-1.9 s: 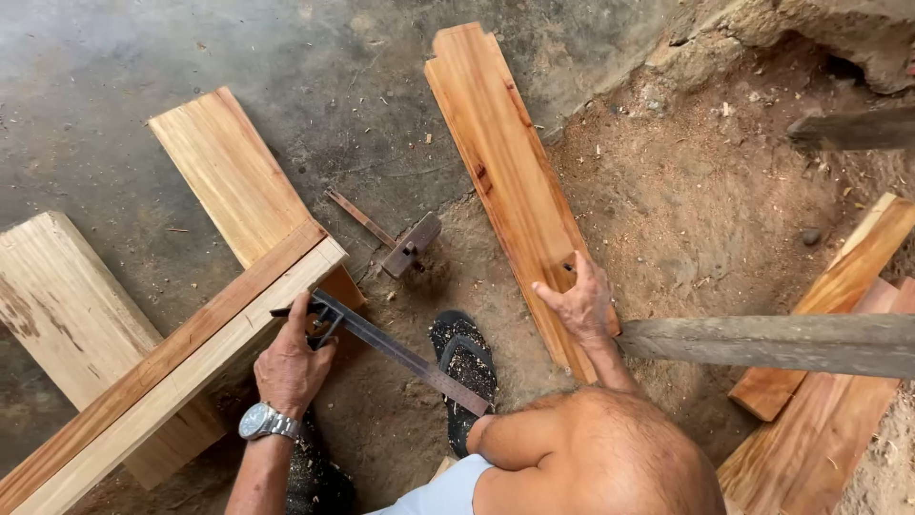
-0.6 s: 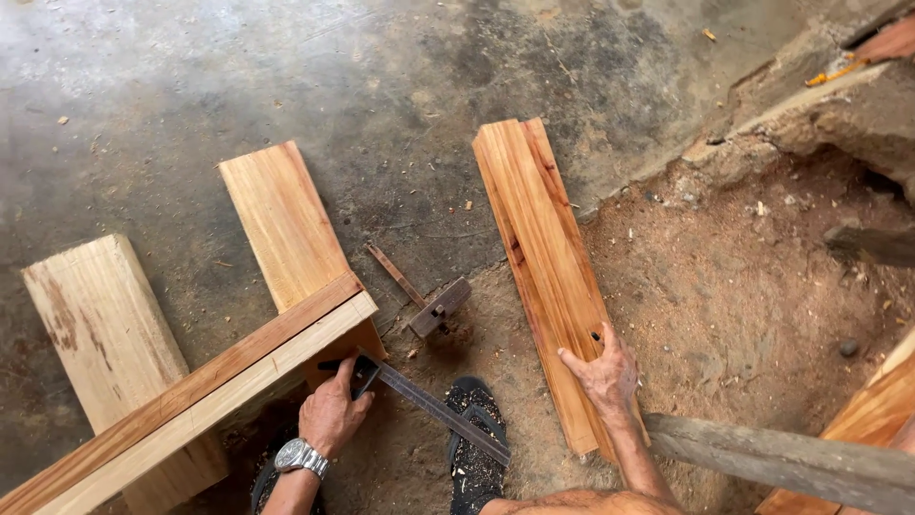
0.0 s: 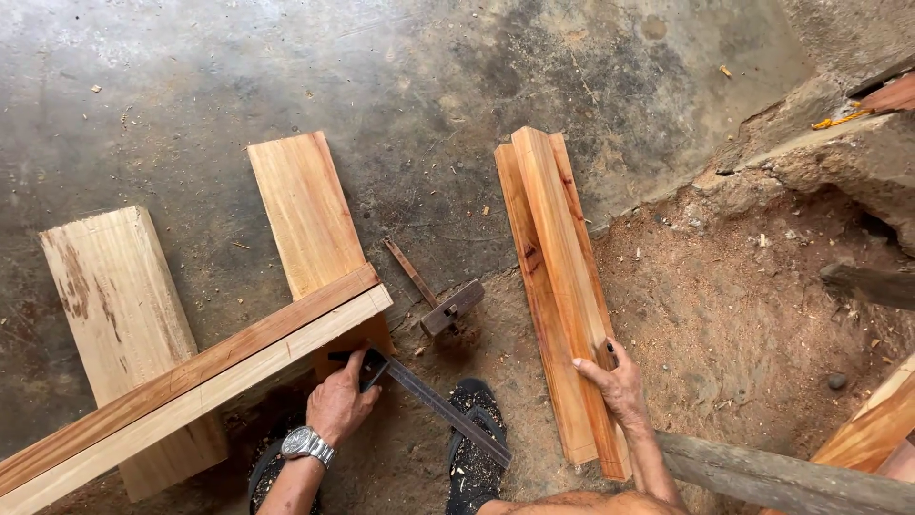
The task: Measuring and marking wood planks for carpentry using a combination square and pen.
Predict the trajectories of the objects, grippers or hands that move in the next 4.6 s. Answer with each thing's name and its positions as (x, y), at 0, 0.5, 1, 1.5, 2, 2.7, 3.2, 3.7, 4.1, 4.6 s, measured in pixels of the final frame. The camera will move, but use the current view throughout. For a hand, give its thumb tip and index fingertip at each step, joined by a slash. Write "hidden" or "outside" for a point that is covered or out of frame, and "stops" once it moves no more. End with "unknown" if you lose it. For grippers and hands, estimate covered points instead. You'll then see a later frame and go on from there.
combination square: (422, 393) (424, 396) (403, 375) (412, 370) (414, 369) (411, 366) (414, 370) stops
clear pen with black cap: (610, 349) (587, 360) (618, 423) (597, 437) (595, 447) (595, 444) (623, 462) (611, 465) (620, 459) (608, 444)
long orange-brown plank: (568, 293) (554, 298) (534, 245) (550, 256) (555, 256) (554, 258) (597, 259) (592, 262) (585, 278) (544, 279)
left hand: (377, 389)/(363, 344) (379, 392)/(365, 345) (366, 378)/(344, 331) (377, 373)/(355, 326) (378, 372)/(355, 328) (375, 372)/(351, 327) (376, 373)/(351, 329) (374, 375)/(352, 332) stops
right hand: (579, 364)/(598, 344) (554, 374)/(603, 344) (605, 417)/(616, 400) (558, 433)/(620, 415) (560, 438)/(623, 422) (563, 438)/(618, 417) (658, 437)/(627, 430) (653, 432)/(613, 429) (647, 428)/(621, 421) (571, 448)/(605, 425)

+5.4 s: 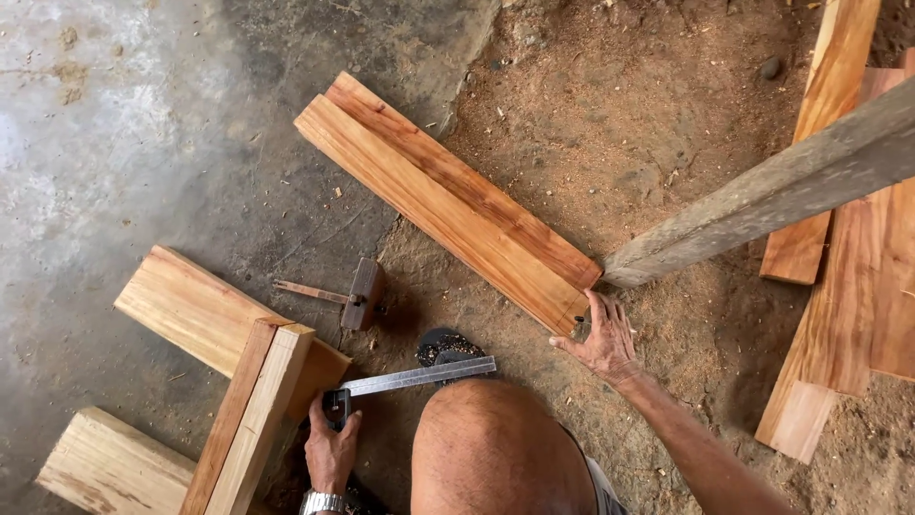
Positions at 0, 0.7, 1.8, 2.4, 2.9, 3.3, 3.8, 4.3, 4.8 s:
combination square: (393, 382) (389, 384) (390, 384) (384, 382) (327, 364) (234, 264) (384, 215) (579, 287) (568, 286)
clear pen with black cap: (583, 320) (564, 295) (564, 305) (470, 231) (563, 313) (580, 338) (564, 301) (582, 374) (547, 372)
long orange-brown plank: (443, 217) (433, 212) (433, 216) (431, 207) (430, 196) (446, 208) (417, 187) (440, 198) (440, 198)
left hand: (358, 411)/(314, 393) (355, 417)/(306, 395) (363, 416)/(328, 388) (351, 420)/(309, 408) (310, 409)/(269, 392) (267, 356)/(240, 353) (364, 279)/(310, 279) (532, 344)/(540, 339) (513, 327)/(524, 326)
right hand: (554, 344)/(590, 289) (540, 332)/(564, 274) (537, 329)/(567, 273) (459, 224)/(457, 216) (569, 290)/(549, 310) (562, 347)/(601, 306) (547, 311)/(581, 278) (588, 336)/(562, 333) (541, 347)/(535, 335)

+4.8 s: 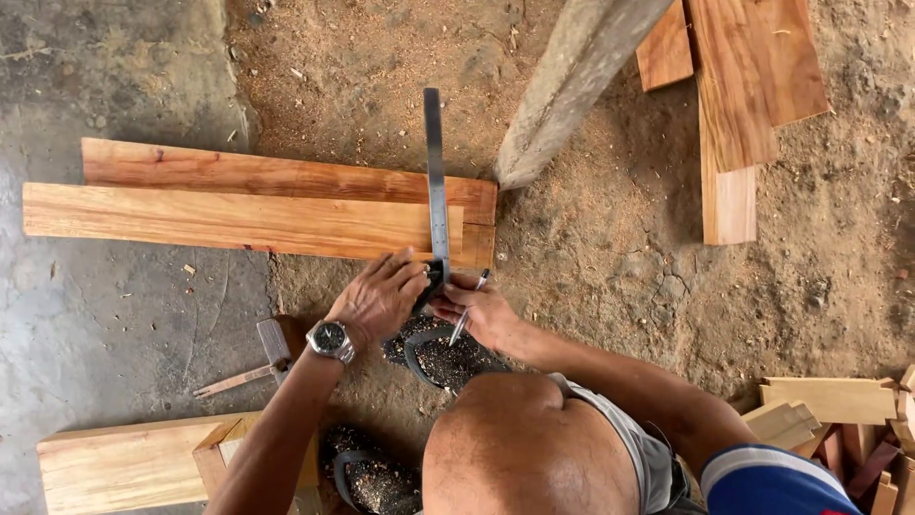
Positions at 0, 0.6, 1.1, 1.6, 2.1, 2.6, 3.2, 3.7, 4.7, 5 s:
combination square: (437, 215) (444, 218) (449, 215) (449, 214) (447, 213) (445, 207) (442, 208) (444, 209) (81, 512) (129, 501)
clear pen with black cap: (469, 306) (472, 309) (471, 312) (471, 312) (469, 311) (478, 303) (478, 229) (487, 291) (388, 262) (387, 256)
long orange-brown plank: (246, 222) (246, 222) (246, 222) (246, 222) (246, 222) (246, 222) (246, 222) (246, 222) (221, 269) (221, 279)
left hand: (409, 290)/(420, 280) (400, 288)/(441, 255) (398, 280)/(440, 256) (398, 282)/(440, 258) (399, 280)/(439, 258) (393, 273)/(438, 253) (397, 272)/(436, 253) (401, 271)/(439, 252) outside outside
right hand: (450, 288)/(439, 280) (451, 292)/(446, 276) (453, 293)/(446, 273) (453, 295)/(446, 276) (451, 295)/(445, 274) (466, 279)/(452, 276) (466, 230)/(462, 221) (473, 292)/(465, 289) (380, 298)/(354, 236) (378, 295)/(352, 236)

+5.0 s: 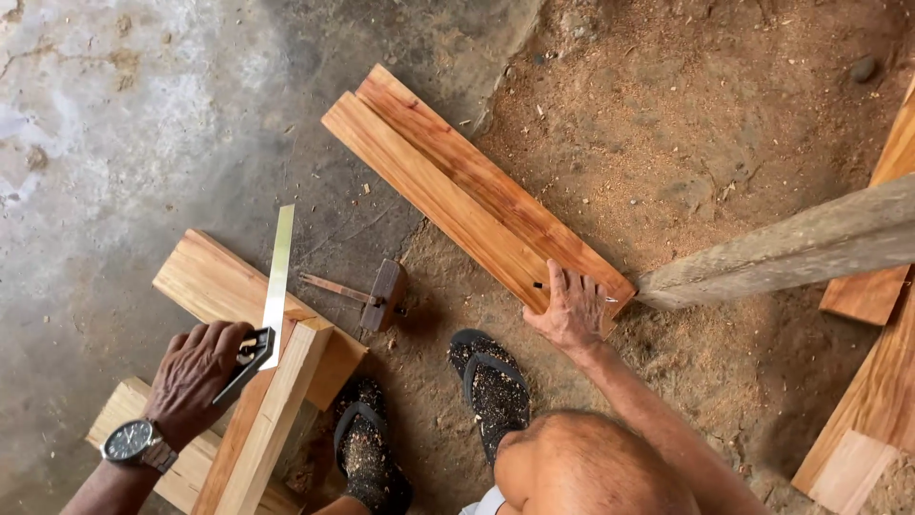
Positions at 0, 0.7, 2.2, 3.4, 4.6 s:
combination square: (274, 308) (137, 373) (63, 268) (199, 224) (199, 230)
clear pen with black cap: (565, 290) (573, 308) (162, 280) (292, 276) (288, 275)
long orange-brown plank: (450, 212) (481, 231) outside stops
long narrow pale plank: (267, 436) (267, 436) (267, 436) (289, 470) (318, 451)
left hand: (242, 358)/(242, 329) (153, 425)/(125, 414) unknown
right hand: (527, 312)/(554, 256) (551, 335)/(576, 293) (72, 259)/(45, 247) (244, 233)/(226, 203) (236, 232)/(218, 206)

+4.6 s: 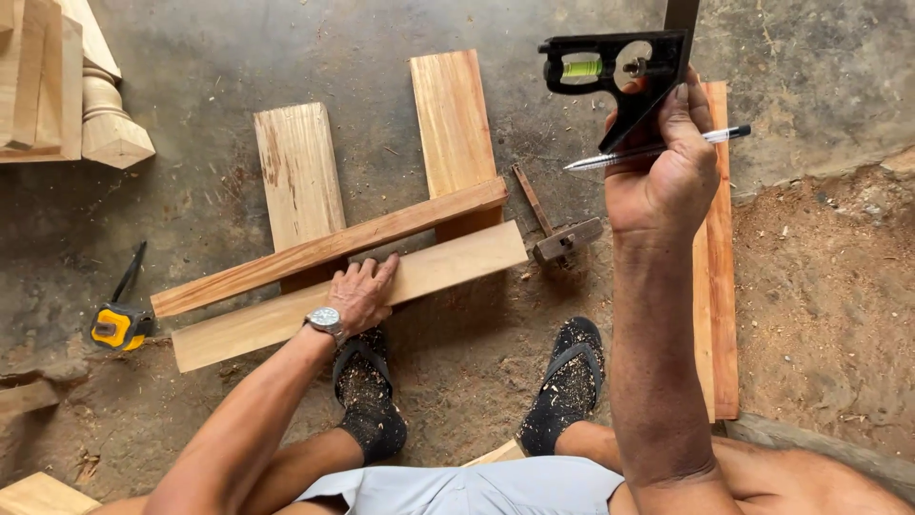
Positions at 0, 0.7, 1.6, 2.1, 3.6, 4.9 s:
combination square: (655, 60) (518, 133) (466, 157) stops
clear pen with black cap: (656, 149) (541, 216) (501, 263) stops
long narrow pale plank: (352, 295) (304, 244) (329, 243) (329, 239) (321, 239) (314, 240)
left hand: (387, 312)/(395, 253) (360, 261)/(347, 193) (461, 254)/(480, 200) (461, 247)/(480, 201) (458, 248)/(472, 200) (452, 250)/(472, 202)
right hand: (688, 86)/(688, 58) (539, 176)/(531, 159) (493, 231)/(488, 217) (494, 229)/(488, 215) stops

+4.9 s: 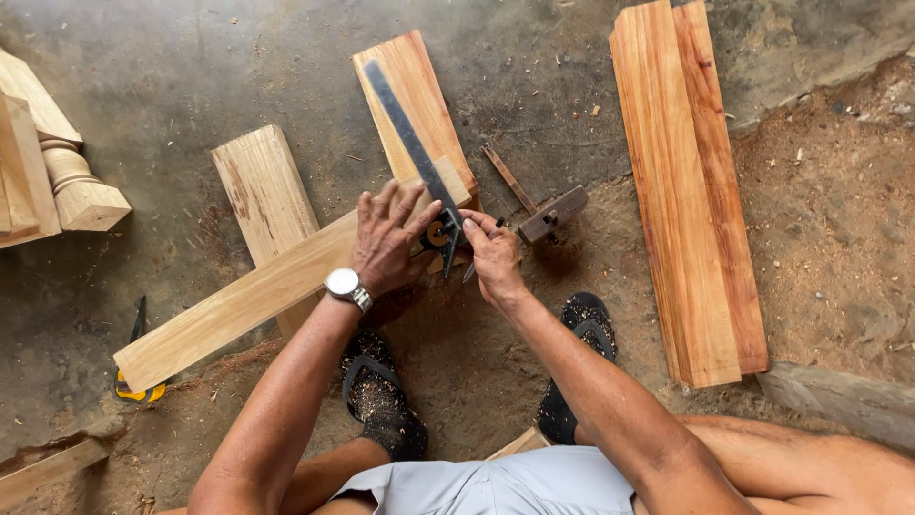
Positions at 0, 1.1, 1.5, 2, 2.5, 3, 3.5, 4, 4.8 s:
combination square: (419, 160) (428, 205) (431, 203) stops
clear pen with black cap: (482, 253) (465, 226) (477, 223) (479, 211) (484, 213) (515, 177) (486, 179) (479, 181) (475, 184)
left hand: (430, 256)/(438, 203) (393, 188)/(397, 161) (390, 182)/(396, 162) (386, 192)/(398, 162) (384, 192)/(401, 162) (385, 190)/(400, 158) (382, 186)/(396, 158) (374, 193)/(395, 158) (382, 189)/(395, 157)
right hand: (466, 219)/(454, 212) (445, 225)/(441, 223) (448, 223)/(443, 221) (445, 225)/(443, 218) (448, 224)/(446, 218) (540, 144)/(496, 165) (483, 154)/(465, 173) (468, 158)/(455, 176) (462, 162)/(452, 182)

